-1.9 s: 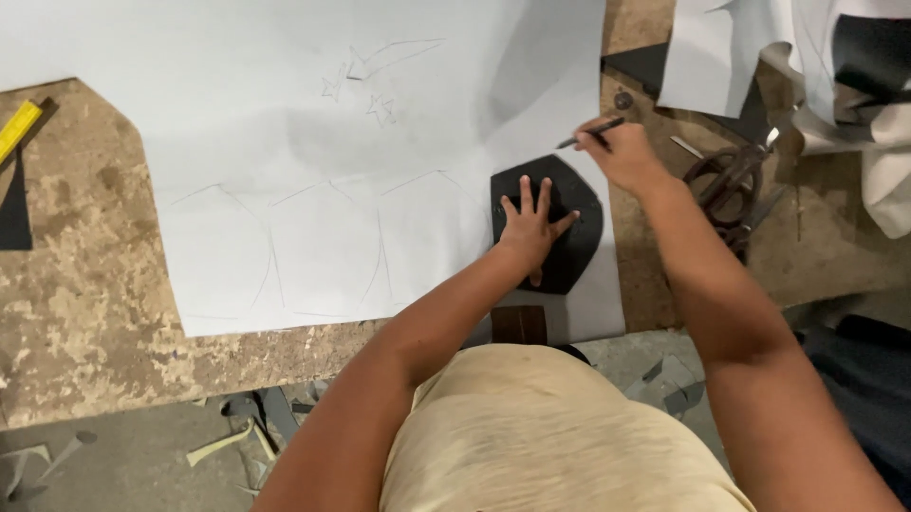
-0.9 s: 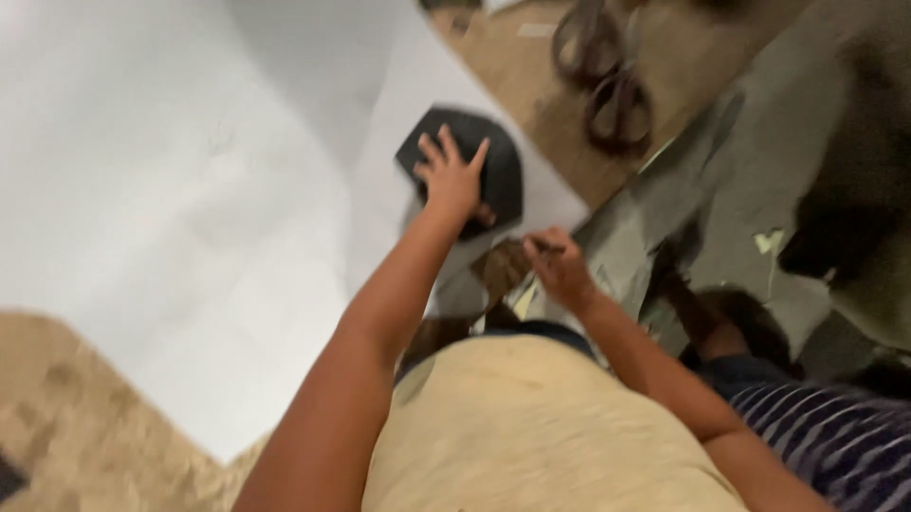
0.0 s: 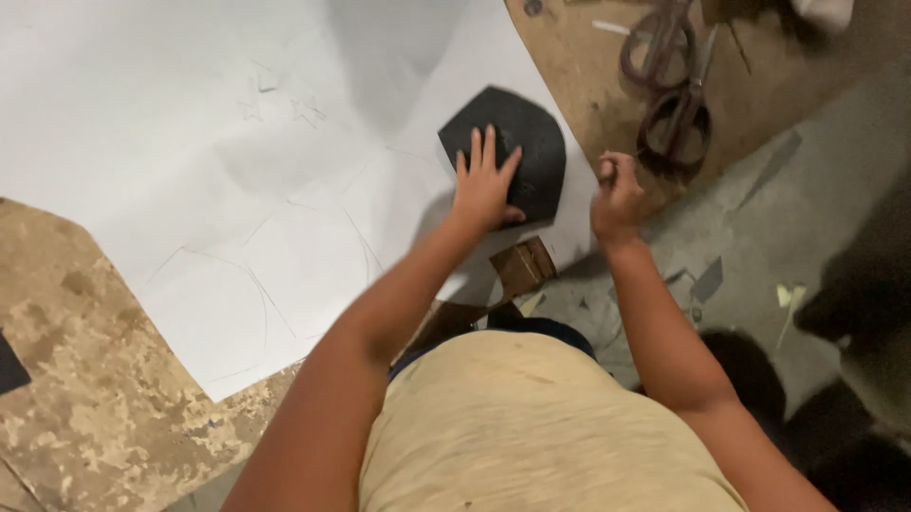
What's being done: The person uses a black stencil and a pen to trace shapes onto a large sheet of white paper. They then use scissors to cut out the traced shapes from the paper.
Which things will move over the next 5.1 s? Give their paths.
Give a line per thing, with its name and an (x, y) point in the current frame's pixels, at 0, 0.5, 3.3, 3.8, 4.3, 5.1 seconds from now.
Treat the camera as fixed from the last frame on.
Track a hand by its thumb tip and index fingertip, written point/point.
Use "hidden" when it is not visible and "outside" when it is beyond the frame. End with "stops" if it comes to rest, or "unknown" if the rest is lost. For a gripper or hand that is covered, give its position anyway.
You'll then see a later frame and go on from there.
black stencil: (505, 156) (521, 120) outside stops
black pen: (608, 172) (607, 93) (565, 28) stops
maroon-handled scissors: (682, 114) (682, 114) (682, 114) (682, 114) (682, 114) (695, 95)
large white paper sheet: (270, 156) (270, 156) (259, 142) (289, 157) (271, 127) (329, 181)
left hand: (516, 227)/(517, 157) (524, 254)/(524, 223) unknown
right hand: (605, 163)/(600, 162) (568, 93)/(595, 88) (369, 212)/(358, 207) (364, 221)/(358, 216) (484, 164)/(484, 151) (695, 78)/(702, 96)

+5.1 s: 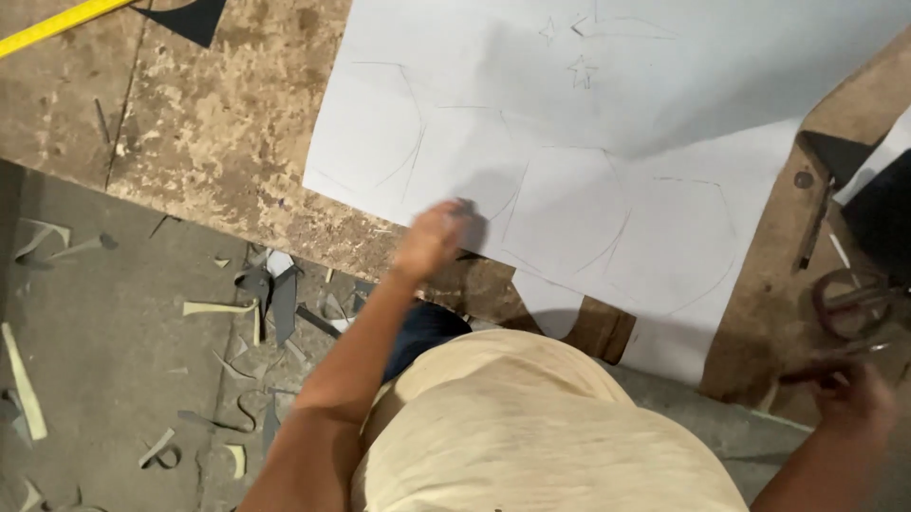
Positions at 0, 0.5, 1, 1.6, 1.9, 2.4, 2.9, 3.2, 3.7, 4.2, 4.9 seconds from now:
maroon-handled scissors: (837, 367) (550, 300) (383, 293) (388, 249) (391, 250) (369, 227) (384, 197) (361, 172) (400, 183) (409, 183) (383, 159)
large white paper sheet: (562, 128) (562, 128) (562, 128) (510, 161) (500, 153) (497, 151) (478, 132) (465, 119) (468, 109) (449, 85) (449, 85)
left hand: (456, 243)/(474, 212) (393, 228)/(401, 194) (389, 226)/(404, 199) (385, 221)/(386, 221) (380, 221)/(382, 221) (378, 223)/(383, 224) (366, 220)/(365, 221) (356, 223)/(359, 224) (359, 192)/(367, 179) (382, 221)/(393, 198) (369, 234)/(382, 211)
right hand: (849, 355)/(840, 372) (574, 293)/(548, 306) (357, 274)/(378, 287) (365, 242)/(380, 252) (364, 239)/(379, 252) (350, 209)/(360, 227) (366, 178)/(386, 207) (334, 141)/(382, 177) (387, 162)/(402, 193) (394, 171)/(409, 194) (371, 152)/(391, 182)

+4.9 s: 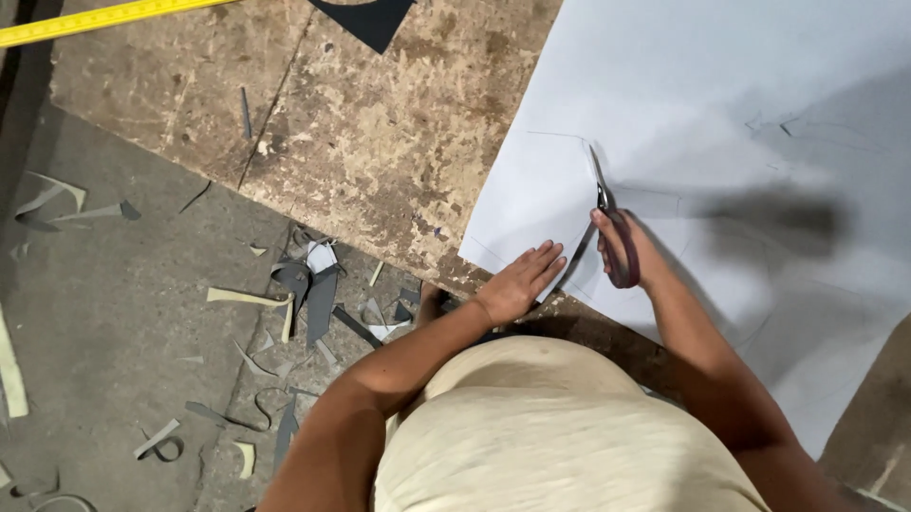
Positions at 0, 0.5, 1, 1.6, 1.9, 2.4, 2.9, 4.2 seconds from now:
maroon-handled scissors: (609, 218) (603, 196) (612, 178) (629, 143) (626, 140) (590, 144) (639, 150) (641, 358)
white paper cutout: hidden hidden (528, 213) (528, 213) (528, 213) (528, 213) (534, 216) (623, 246)
left hand: (542, 280)/(567, 261) (541, 286)/(561, 260) (538, 280)/(561, 259) (529, 281)/(560, 263) (535, 279)/(559, 262) (540, 284)/(562, 265) (582, 267)/(592, 239) (617, 218)/(596, 189)
right hand: (594, 207)/(594, 237) (586, 189)/(595, 214) (603, 177)/(612, 193) (615, 158)/(619, 167) (606, 158)/(619, 163) (578, 161)/(583, 155) (600, 172)/(616, 144) (652, 343)/(608, 346)

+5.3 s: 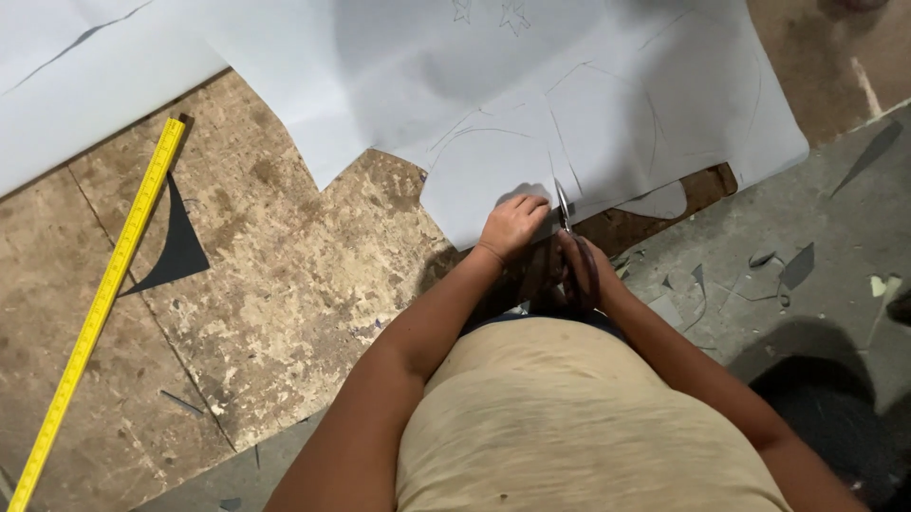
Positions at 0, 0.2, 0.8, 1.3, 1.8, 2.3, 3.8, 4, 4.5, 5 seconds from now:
maroon-handled scissors: (572, 242) (572, 232) (574, 220) (582, 235) (577, 232) (578, 230) (588, 238) (585, 238) (587, 230) (582, 221)
white paper cutout: (494, 182) (499, 185) (501, 200) (500, 197) (503, 205) (504, 203) (496, 195) (494, 197) (495, 199) (494, 206)
left hand: (546, 212)/(547, 208) (549, 222)/(553, 218) (551, 238)/(552, 233) (540, 238)/(560, 207) (552, 241)/(571, 205) (557, 241)/(571, 205) (531, 263)/(547, 232) (524, 270)/(545, 238) (528, 269)/(548, 247) (529, 272)/(548, 257)
right hand: (557, 225)/(557, 245) (560, 217)/(558, 244) (558, 207)/(561, 225) (567, 229)/(567, 251) (556, 216)/(552, 237) (557, 213)/(557, 233) (585, 224)/(582, 246) (575, 229)/(584, 255) (579, 234)/(589, 252) (569, 230)/(584, 240)

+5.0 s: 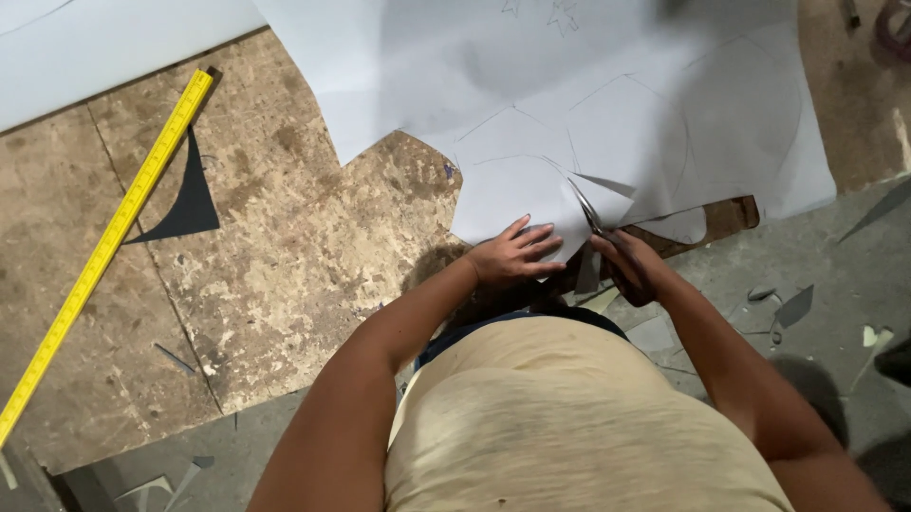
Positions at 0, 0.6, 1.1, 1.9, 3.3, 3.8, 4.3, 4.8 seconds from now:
maroon-handled scissors: (604, 236) (599, 244) (602, 239) (609, 238) (752, 165) (765, 242) (621, 285) (632, 298)
white paper cutout: (518, 209) (519, 198) (531, 204) (537, 207) (708, 125) outside stops
curved paper trimming: (608, 208) (608, 208) (608, 208) (608, 208) (630, 206) (725, 295) hidden hidden
left hand: (541, 279)/(564, 267) (558, 241)/(566, 191) (561, 245)/(590, 217) (551, 259)/(585, 242) (571, 247)/(607, 214) (639, 308)/(665, 301) (566, 245)/(575, 225) (583, 250)/(582, 232)
right hand: (590, 244)/(602, 255) (597, 222)/(577, 246) (595, 227)/(580, 258) (590, 220)/(589, 240) (803, 180)/(780, 169) (749, 213)/(742, 232) (613, 279)/(596, 289) (630, 286)/(611, 307)

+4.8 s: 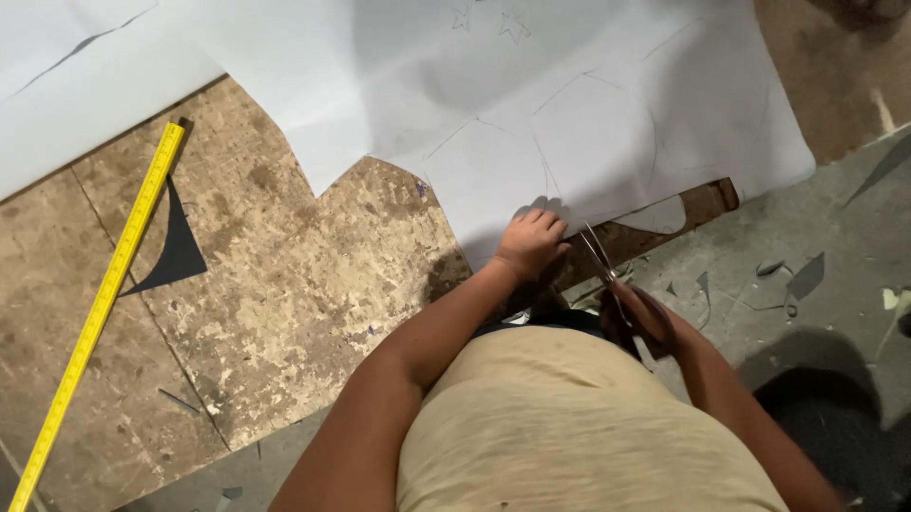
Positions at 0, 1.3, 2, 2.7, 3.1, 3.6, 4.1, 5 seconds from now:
maroon-handled scissors: (615, 287) (571, 219) (568, 211) (561, 177) (575, 180) (571, 169) (559, 156) (530, 127)
left hand: (566, 244)/(561, 227) (564, 240)/(558, 244) (562, 260)/(566, 255) (565, 259)/(559, 259) (548, 200)/(536, 180) (562, 210)/(552, 179) (561, 213)/(551, 180) (560, 223)/(551, 190)
right hand: (610, 275)/(596, 298) (551, 222)/(557, 232) (542, 215)/(559, 210) (538, 177)/(554, 198) (559, 183)/(572, 203) (552, 176)/(574, 189) (538, 169)/(571, 181) (523, 135)/(541, 141)

